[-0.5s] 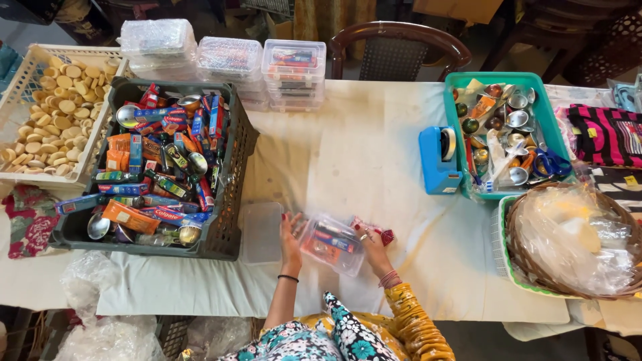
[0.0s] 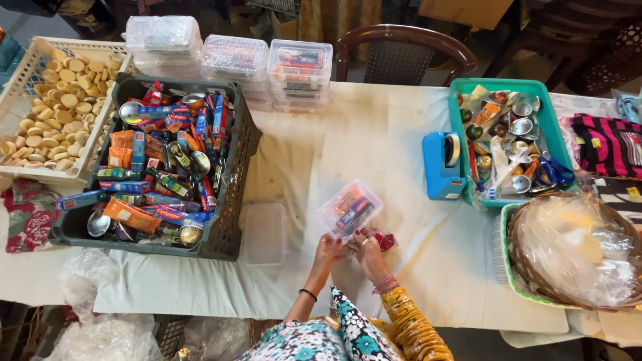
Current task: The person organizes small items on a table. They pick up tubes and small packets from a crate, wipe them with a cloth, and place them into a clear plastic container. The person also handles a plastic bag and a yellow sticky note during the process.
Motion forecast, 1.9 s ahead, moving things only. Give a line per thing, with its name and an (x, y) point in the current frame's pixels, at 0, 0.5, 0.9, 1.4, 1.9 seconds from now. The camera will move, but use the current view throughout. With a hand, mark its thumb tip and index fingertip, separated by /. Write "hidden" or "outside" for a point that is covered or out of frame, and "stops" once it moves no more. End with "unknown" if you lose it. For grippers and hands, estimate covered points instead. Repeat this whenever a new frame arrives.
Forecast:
clear plastic container filled with toiletries: (350, 210) (335, 205) (299, 150) (291, 137) (291, 129)
left hand: (334, 239)/(335, 234) (315, 217)/(309, 207) (276, 155)/(271, 149) (262, 136)/(269, 143) (312, 189)/(294, 177)

